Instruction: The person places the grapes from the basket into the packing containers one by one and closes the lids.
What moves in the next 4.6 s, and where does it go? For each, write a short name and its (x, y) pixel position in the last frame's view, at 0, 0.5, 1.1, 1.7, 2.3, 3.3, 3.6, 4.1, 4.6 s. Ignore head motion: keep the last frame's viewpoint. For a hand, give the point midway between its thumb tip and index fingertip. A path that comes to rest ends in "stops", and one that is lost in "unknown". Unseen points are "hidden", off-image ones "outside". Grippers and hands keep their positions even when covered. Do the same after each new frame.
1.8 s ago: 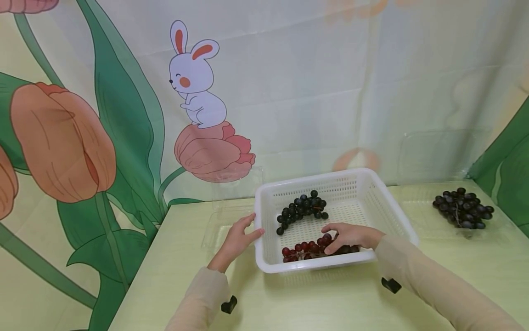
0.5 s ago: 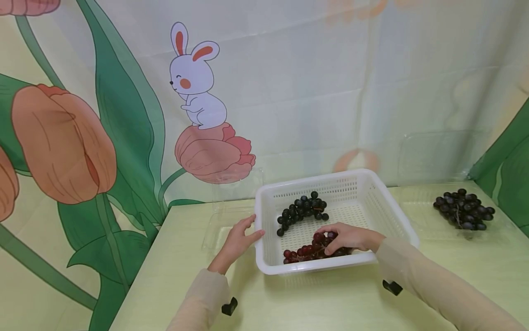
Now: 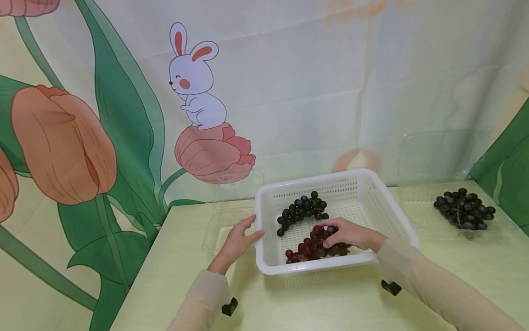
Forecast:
bunch of red grapes: (317, 245) (319, 240) (320, 234) (327, 222) (348, 202) (395, 180) (412, 176) (429, 182) (437, 188)
right hand: (307, 227) (308, 221) (309, 216) (317, 205) (337, 189) (379, 170) (396, 167) (412, 170) (422, 173)

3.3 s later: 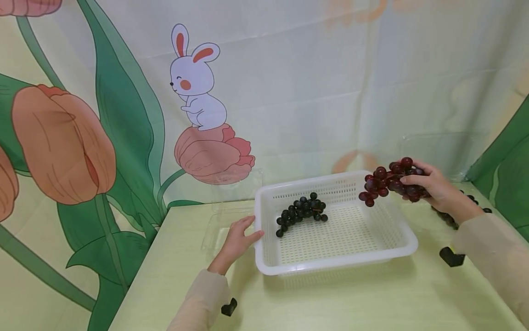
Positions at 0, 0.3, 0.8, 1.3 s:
bunch of red grapes: (393, 181) (410, 177) (426, 183) (434, 189)
right hand: (377, 171) (395, 168) (410, 172) (420, 175)

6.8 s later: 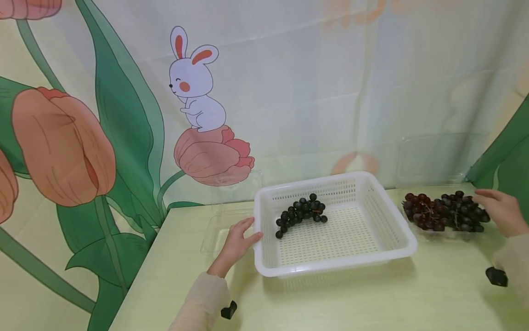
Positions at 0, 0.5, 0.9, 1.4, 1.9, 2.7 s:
right hand: (446, 186) (456, 199) (457, 204) (459, 210) (461, 214) (471, 220)

